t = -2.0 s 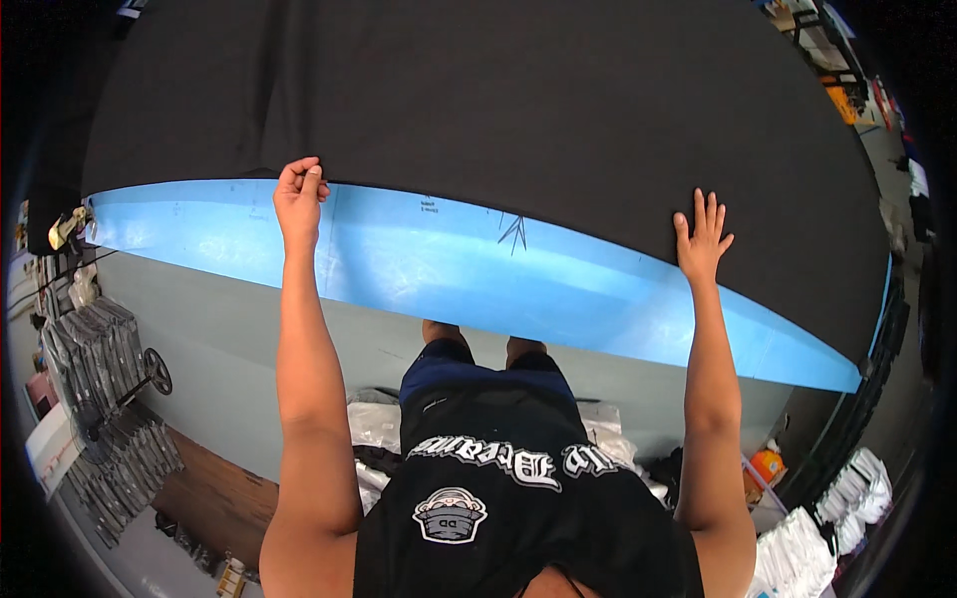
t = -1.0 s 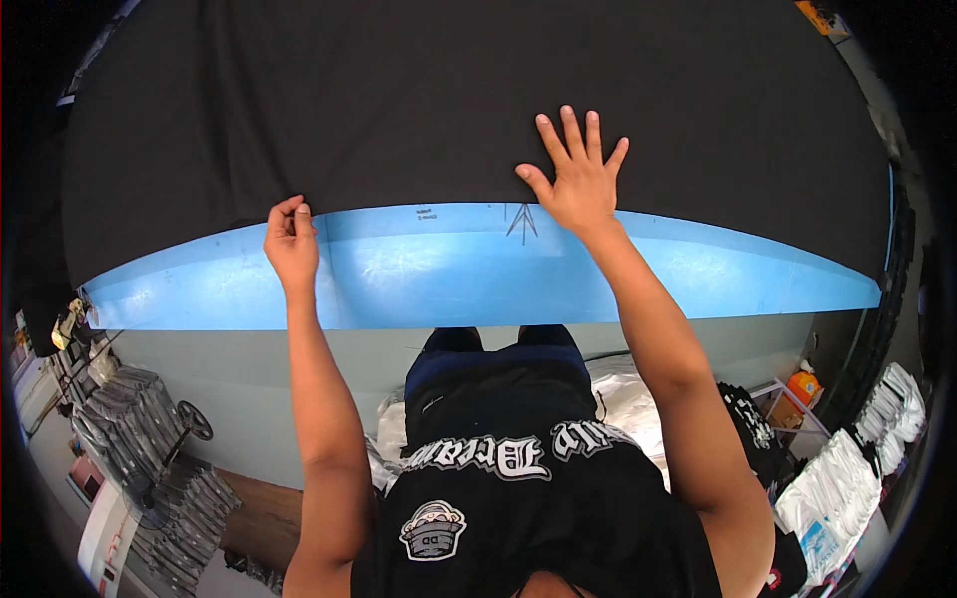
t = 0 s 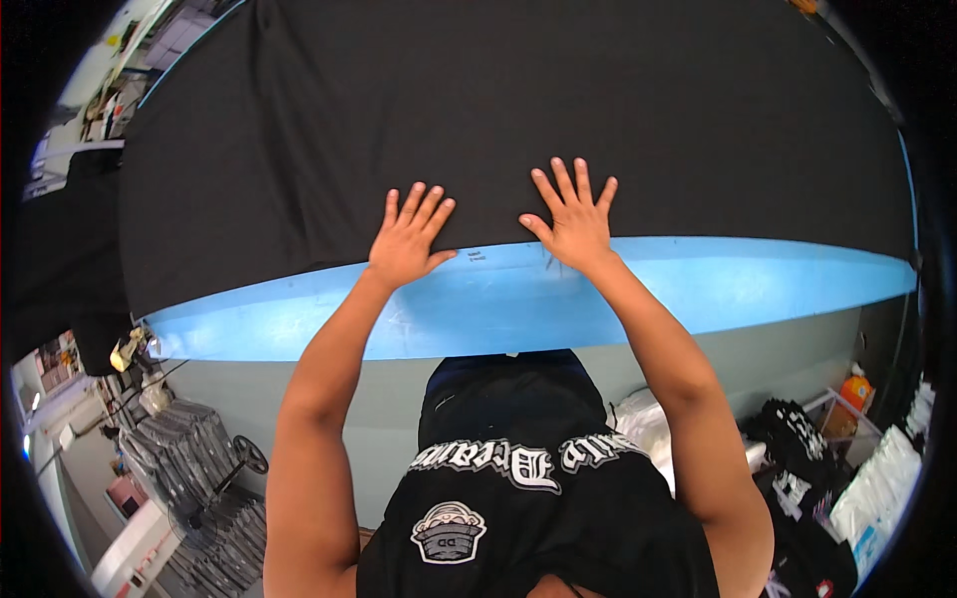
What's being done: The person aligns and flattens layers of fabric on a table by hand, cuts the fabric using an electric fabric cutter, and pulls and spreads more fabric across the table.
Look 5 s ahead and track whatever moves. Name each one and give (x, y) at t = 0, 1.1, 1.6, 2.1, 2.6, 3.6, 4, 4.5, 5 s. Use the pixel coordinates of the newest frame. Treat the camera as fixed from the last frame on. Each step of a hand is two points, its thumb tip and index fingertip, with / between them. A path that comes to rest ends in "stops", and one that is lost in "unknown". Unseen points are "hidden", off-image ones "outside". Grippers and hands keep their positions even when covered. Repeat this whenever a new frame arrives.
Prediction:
black fabric sheet: (516, 120) (396, 142) (400, 153) (347, 185) (341, 190) (311, 182) (317, 152) (350, 150) (349, 99)
left hand: (456, 252)/(451, 200) (290, 257)/(291, 259) (196, 294)/(196, 292) (213, 280)/(210, 273) (229, 279)/(229, 274) (247, 280)/(248, 275) (245, 271)/(247, 268) (308, 244)/(302, 216) (359, 277)/(358, 224)
right hand: (526, 217)/(540, 171) (515, 187)/(541, 153) unknown

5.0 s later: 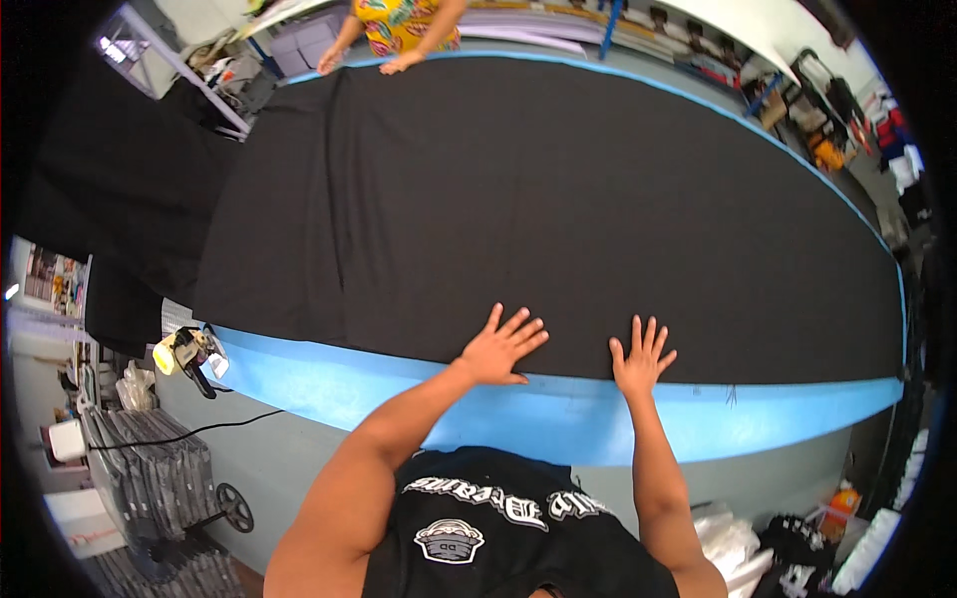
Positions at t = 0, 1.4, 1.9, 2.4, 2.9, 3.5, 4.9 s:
black fabric sheet: (568, 217) (511, 202) (500, 186) (509, 207) (492, 249) (468, 263) (508, 279)
left hand: (528, 381)/(546, 333) (312, 348)/(312, 331) (318, 342)/(316, 330) (305, 336)/(306, 331) (201, 312)/(204, 313) (239, 308)/(241, 323) (352, 351)/(353, 300)
right hand: (616, 341)/(640, 317) (441, 316)/(471, 288) unknown

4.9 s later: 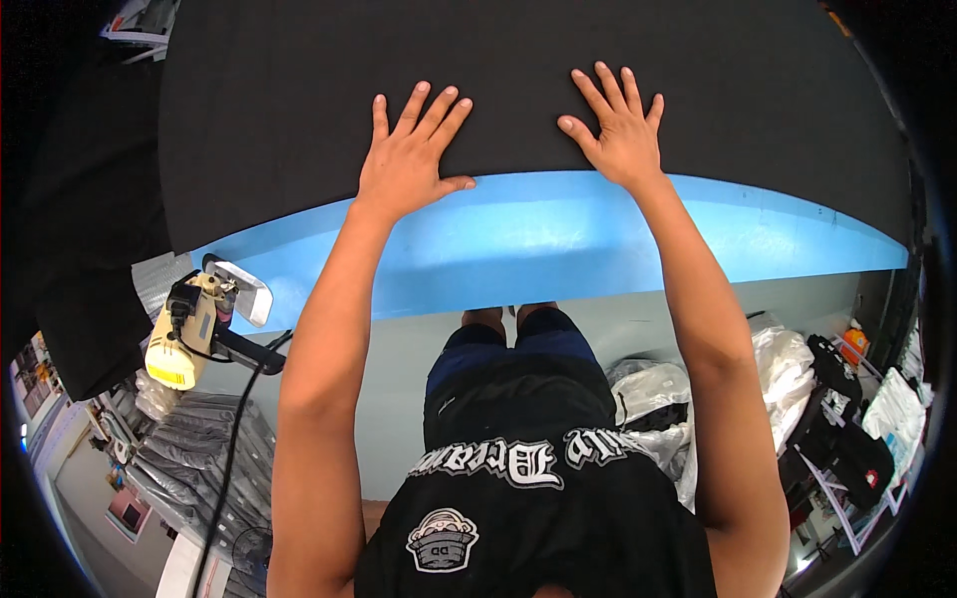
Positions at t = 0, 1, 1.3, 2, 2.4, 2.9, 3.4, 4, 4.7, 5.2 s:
black fabric sheet: (598, 75) outside outside (466, 62) (453, 83) (422, 99) (465, 89) outside stops
long black fabric length: hidden hidden hidden (45, 296) (80, 246) (105, 229) (112, 194) stops
left hand: (470, 180)/(469, 101) (210, 356)/(226, 347) (191, 246)/(225, 243) (128, 254)/(129, 246) (184, 253)/(187, 256) (198, 248)/(202, 254) (207, 207)/(185, 173) (203, 214)/(179, 177) (198, 262)/(202, 259) (292, 415)/(327, 395)
right hand: (563, 121)/(579, 75) (461, 140)/(475, 87) (412, 77)/(444, 32) (421, 119)/(446, 73) (410, 126)/(435, 71) (361, 145)/(371, 90) (342, 161)/(357, 103) (370, 133)/(404, 71) (405, 363)/(405, 361) (288, 363)/(294, 338)

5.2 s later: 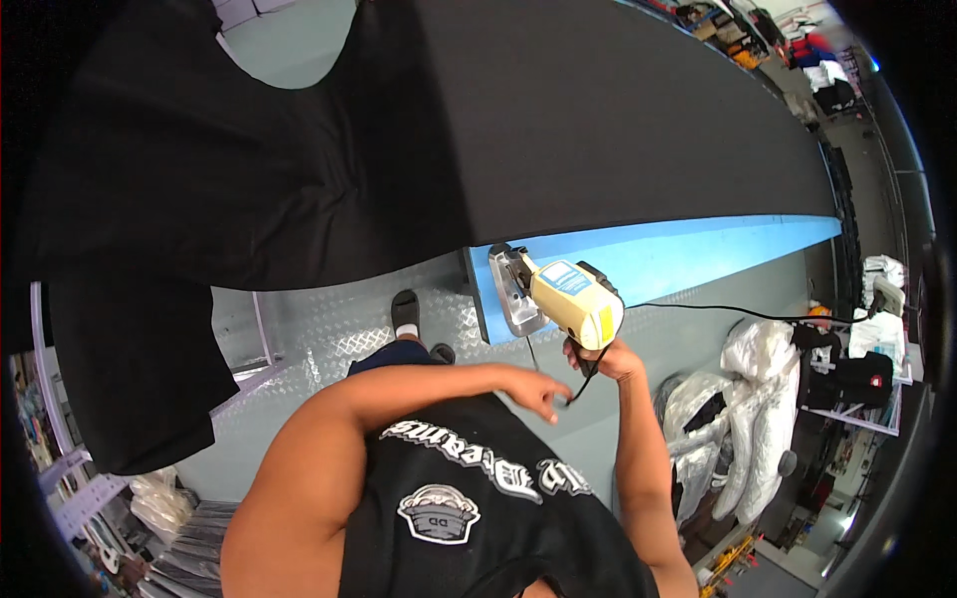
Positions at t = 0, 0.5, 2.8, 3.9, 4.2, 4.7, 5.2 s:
yellow electric fabric cutter: (565, 298) (569, 338) outside (618, 309) (590, 306) (583, 293) (590, 292)
black fabric sheet: (628, 120) (628, 120) (628, 120) (628, 120) (628, 120) (606, 179) (579, 185)
long black fabric length: (254, 179) (254, 179) (272, 109) (337, 79) stops
left hand: (553, 423)/(574, 398) (447, 277)/(432, 256) (401, 342)/(396, 330) (456, 320)/(454, 321) (465, 247)/(460, 241) (471, 254)/(474, 246) (475, 259)/(477, 248)
right hand: (582, 351)/(570, 337) (560, 361)/(562, 356) outside (597, 370)/(604, 351) (585, 356)/(597, 318) (609, 347)/(602, 320) (564, 220)/(578, 186)

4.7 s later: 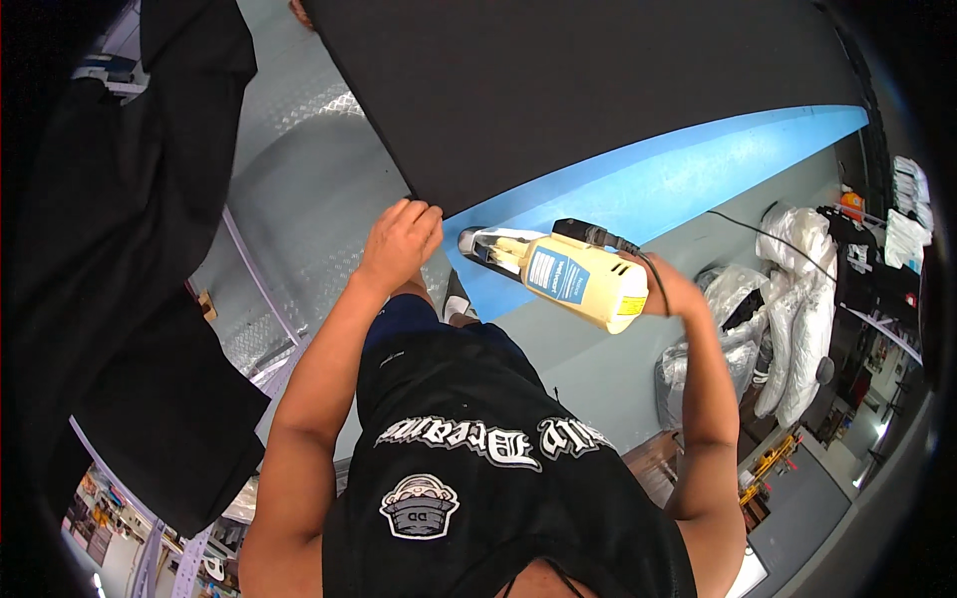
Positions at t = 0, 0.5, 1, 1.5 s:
black fabric sheet: (598, 75) (568, 83) outside outside
left hand: (439, 221)/(439, 211) (444, 226)/(443, 213) (489, 187)/(489, 147) (413, 53)/(410, 30)
right hand: (618, 300)/(609, 265) (548, 145)/(558, 100) (575, 122)/(585, 87) (494, 69)/(529, 20)

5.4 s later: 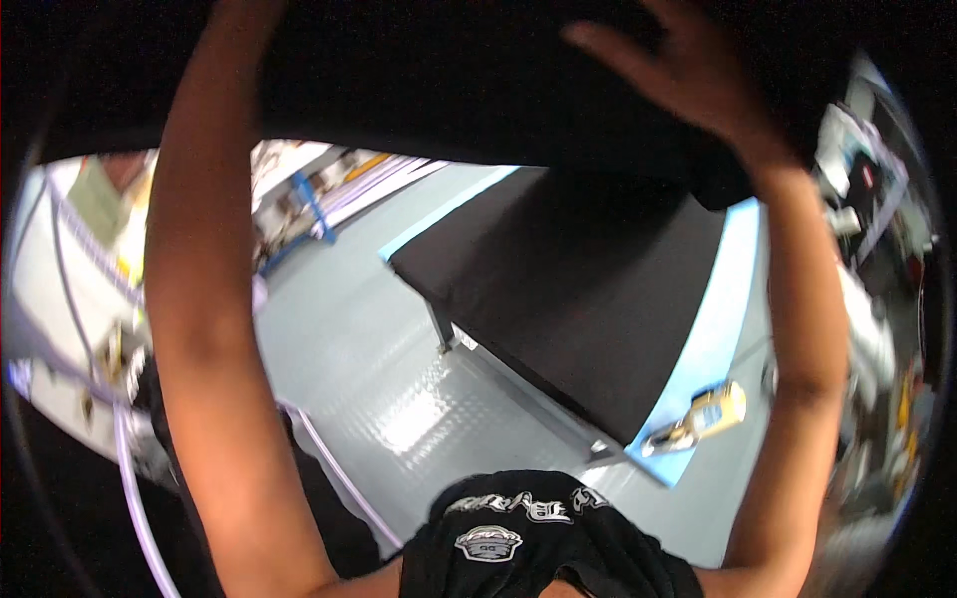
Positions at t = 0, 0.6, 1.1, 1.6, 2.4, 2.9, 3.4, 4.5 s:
long black fabric length: (449, 82) (574, 248) (543, 328) (513, 341) (563, 305) (566, 267) (579, 241) (563, 282)
right hand: (588, 40)/outside (501, 318)/(499, 290) (499, 472)/(517, 453) (546, 500)/(533, 491) (638, 427)/(636, 445) (629, 406)/(622, 400) (721, 355)/(696, 343) (763, 511)/(753, 493)

